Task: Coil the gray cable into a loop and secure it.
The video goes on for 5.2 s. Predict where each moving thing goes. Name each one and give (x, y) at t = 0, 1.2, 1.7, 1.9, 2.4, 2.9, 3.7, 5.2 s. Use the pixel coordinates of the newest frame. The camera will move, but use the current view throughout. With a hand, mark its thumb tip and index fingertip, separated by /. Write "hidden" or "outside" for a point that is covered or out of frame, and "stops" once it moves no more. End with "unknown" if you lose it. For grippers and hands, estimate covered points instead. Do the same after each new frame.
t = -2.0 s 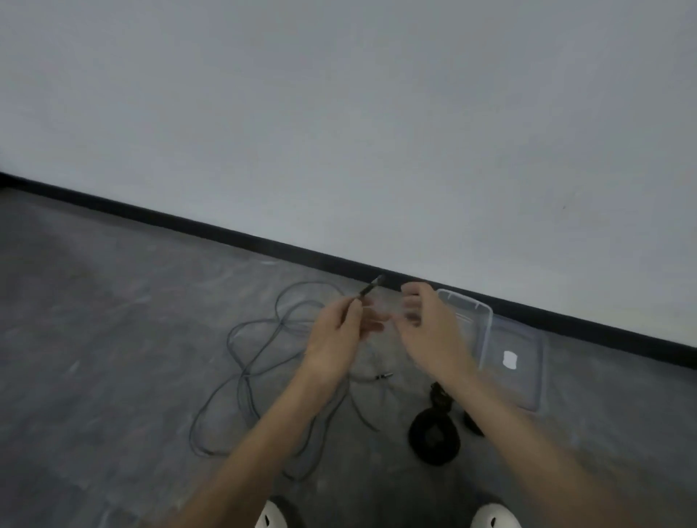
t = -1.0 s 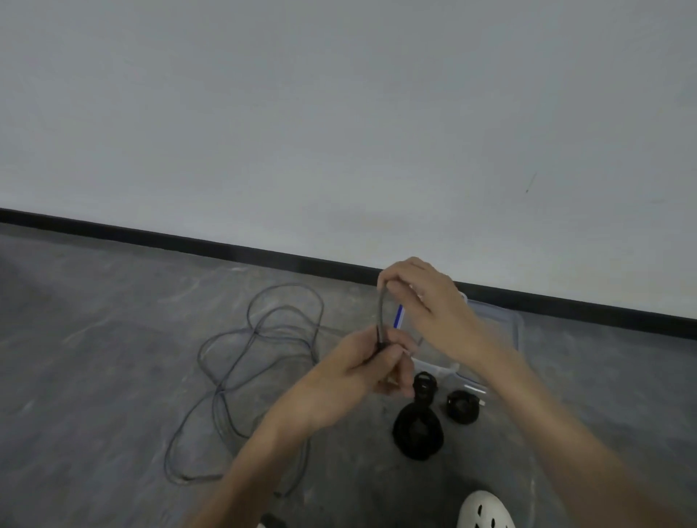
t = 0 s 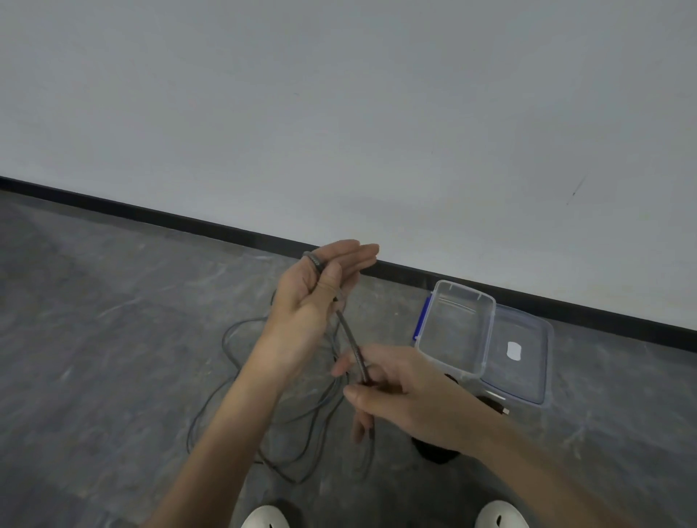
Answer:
gray cable: (340, 316) (418, 352) (415, 352) (404, 349) (356, 303) (308, 263) (409, 341) (313, 274)
left hand: (339, 265)/(360, 248) (441, 347)/(467, 381) (442, 350)/(471, 366) (432, 343)/(455, 358) (372, 281)/(397, 268) (334, 257)/(348, 243) (437, 354)/(441, 377) (316, 238)/(331, 231)
right hand: (347, 384)/(334, 374) (425, 297)/(423, 296) (419, 298)/(399, 300) (410, 319)/(381, 295) (362, 355)/(348, 349) (375, 347)/(368, 359) (422, 313)/(422, 311) (351, 373)/(336, 378)

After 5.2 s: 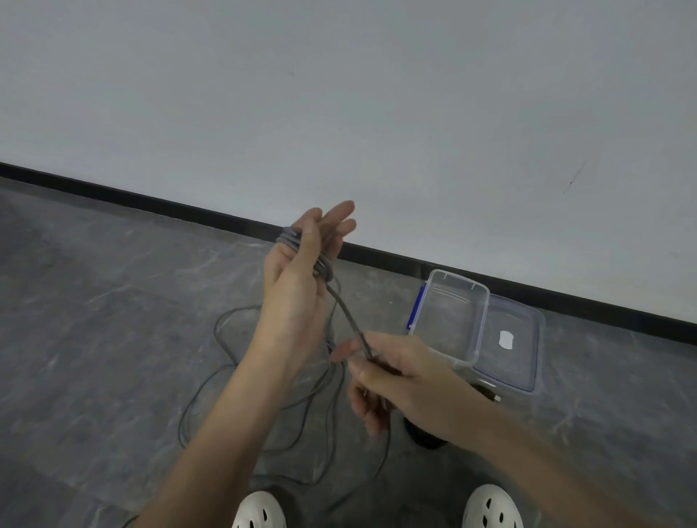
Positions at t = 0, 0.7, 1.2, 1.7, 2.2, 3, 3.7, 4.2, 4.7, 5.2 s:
gray cable: (310, 256) (404, 349) (426, 360) (414, 343) (419, 332) (426, 304) (383, 273) (332, 249) (333, 252) (372, 305)
left hand: (313, 219)/(329, 211) (425, 290)/(446, 370) (450, 311)/(483, 364) (439, 304)/(471, 341) (436, 321)/(456, 348) (439, 299)/(459, 318) (401, 279)/(414, 278) (350, 249)/(367, 248) (350, 259)/(366, 258) (395, 299)/(397, 327)
right hand: (349, 357)/(333, 363) (415, 311)/(425, 346) (429, 305)/(428, 308) (456, 289)/(432, 286) (451, 268)/(400, 307) (457, 254)/(437, 255) (385, 318)/(379, 334) (378, 350)/(377, 369) (416, 317)/(404, 339) (428, 311)/(419, 319)

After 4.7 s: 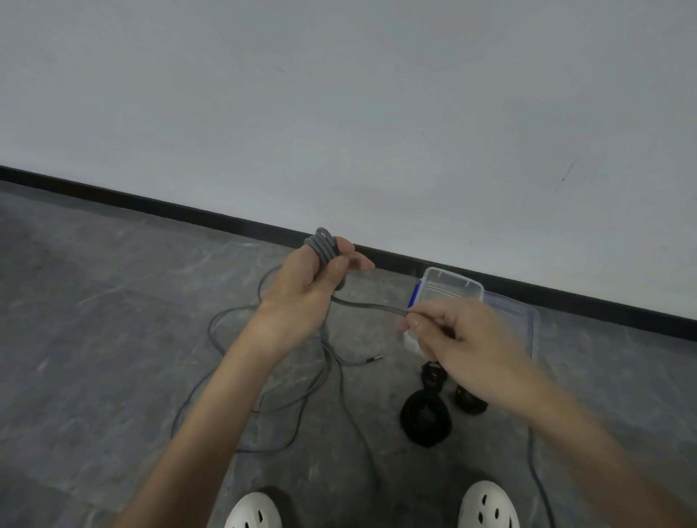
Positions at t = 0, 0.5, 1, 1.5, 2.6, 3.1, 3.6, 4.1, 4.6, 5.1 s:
gray cable: (323, 250) (363, 303) (414, 343) (414, 324) (350, 263) (402, 343) (418, 348) (424, 338) (428, 338) (408, 298)
left hand: (341, 257)/(357, 256) (387, 297)/(389, 325) (430, 353)/(447, 368) (429, 331)/(444, 350) (366, 282)/(379, 277) (423, 312)/(435, 347) (436, 353)/(451, 368) (443, 362)/(458, 358) (444, 336)/(468, 350) (421, 313)/(450, 312)
right hand: (408, 315)/(396, 337) (420, 308)/(411, 317) (418, 287)/(411, 291) (404, 291)/(384, 288) (371, 348)/(385, 374) (417, 302)/(413, 306) (412, 306)/(415, 311) (412, 292)/(416, 301) (421, 283)/(417, 297) (403, 314)/(383, 304)

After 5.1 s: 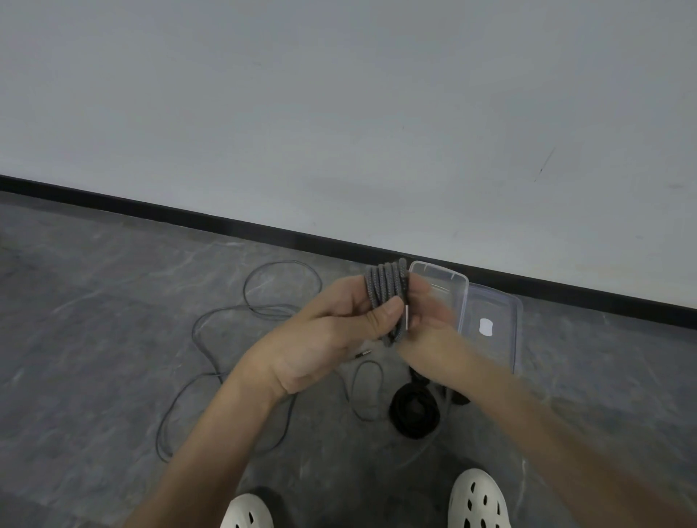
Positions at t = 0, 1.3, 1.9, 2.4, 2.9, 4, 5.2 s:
gray cable: (388, 292) (335, 283) (382, 326) (402, 333) (375, 294) (267, 243) (364, 310)
left hand: (399, 306)/(429, 304) (389, 309)/(363, 291) (415, 352)/(402, 353) (418, 341)/(441, 351) (387, 290)/(414, 290) (295, 237)/(300, 228) (388, 321)/(379, 350)
right hand: (384, 308)/(363, 300) (401, 288)/(379, 309) (399, 275)/(402, 320) (404, 258)/(399, 259) (376, 306)/(358, 279) (350, 335)/(354, 341) (423, 267)/(406, 271)

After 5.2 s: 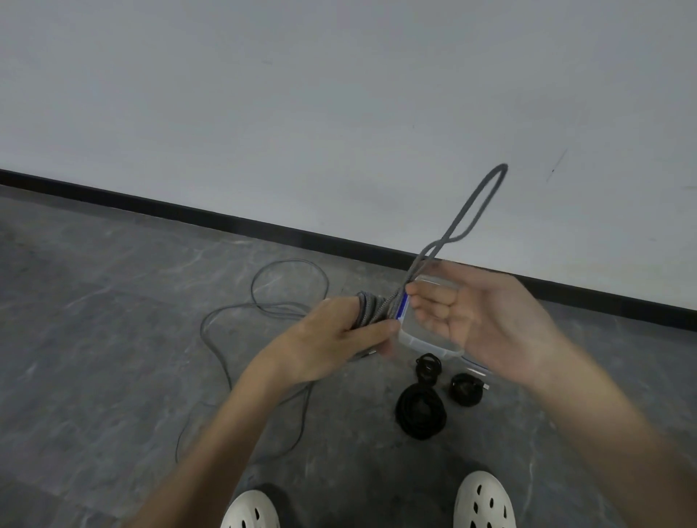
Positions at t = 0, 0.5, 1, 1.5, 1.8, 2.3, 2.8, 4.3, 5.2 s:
gray cable: (374, 309) (369, 303) (303, 261) (352, 277) (356, 285) (389, 323) (366, 303) (341, 291) (343, 300)
left hand: (398, 321)/(389, 350) (401, 314)/(387, 333) (325, 250)/(342, 269) (383, 282)/(379, 306) (389, 284)/(387, 316) (415, 312)/(424, 347) (388, 287)/(400, 334) (359, 295)/(336, 312) (363, 301)/(360, 336)
right hand: (434, 267)/(416, 271) (405, 303)/(402, 291) (467, 279)/(461, 268) (463, 291)/(459, 225) (420, 275)/(414, 279) (448, 270)/(443, 272) (472, 292)/(471, 302) (422, 262)/(432, 278) (490, 230)/(457, 231)

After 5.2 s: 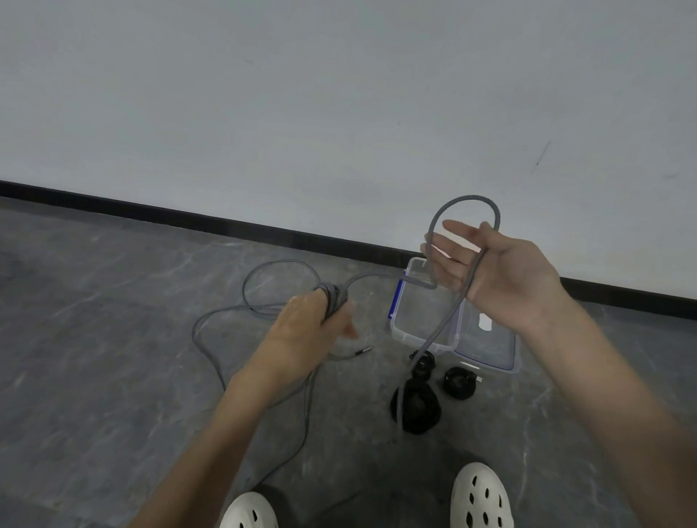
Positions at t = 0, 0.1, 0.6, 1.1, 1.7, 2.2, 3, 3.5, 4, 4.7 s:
gray cable: (331, 298) (343, 307) (356, 301) (340, 291) (337, 288) (304, 258) (266, 251) (286, 262) (330, 282) (281, 261)
left hand: (351, 299)/(349, 334) (363, 294)/(370, 334) (366, 269)/(379, 295) (351, 258)/(367, 280) (346, 247)/(362, 274) (303, 225)/(331, 240) (258, 219)/(288, 229) (262, 228)/(288, 235) (319, 239)/(345, 261) (258, 219)/(274, 231)
right hand: (474, 224)/(442, 226) (475, 227)/(443, 220) (453, 267)/(437, 260) (367, 306)/(360, 286) (399, 263)/(385, 280) (339, 333)/(340, 333) (397, 270)/(374, 269) (378, 315)/(357, 308) (458, 221)/(406, 234) (368, 315)/(379, 313)

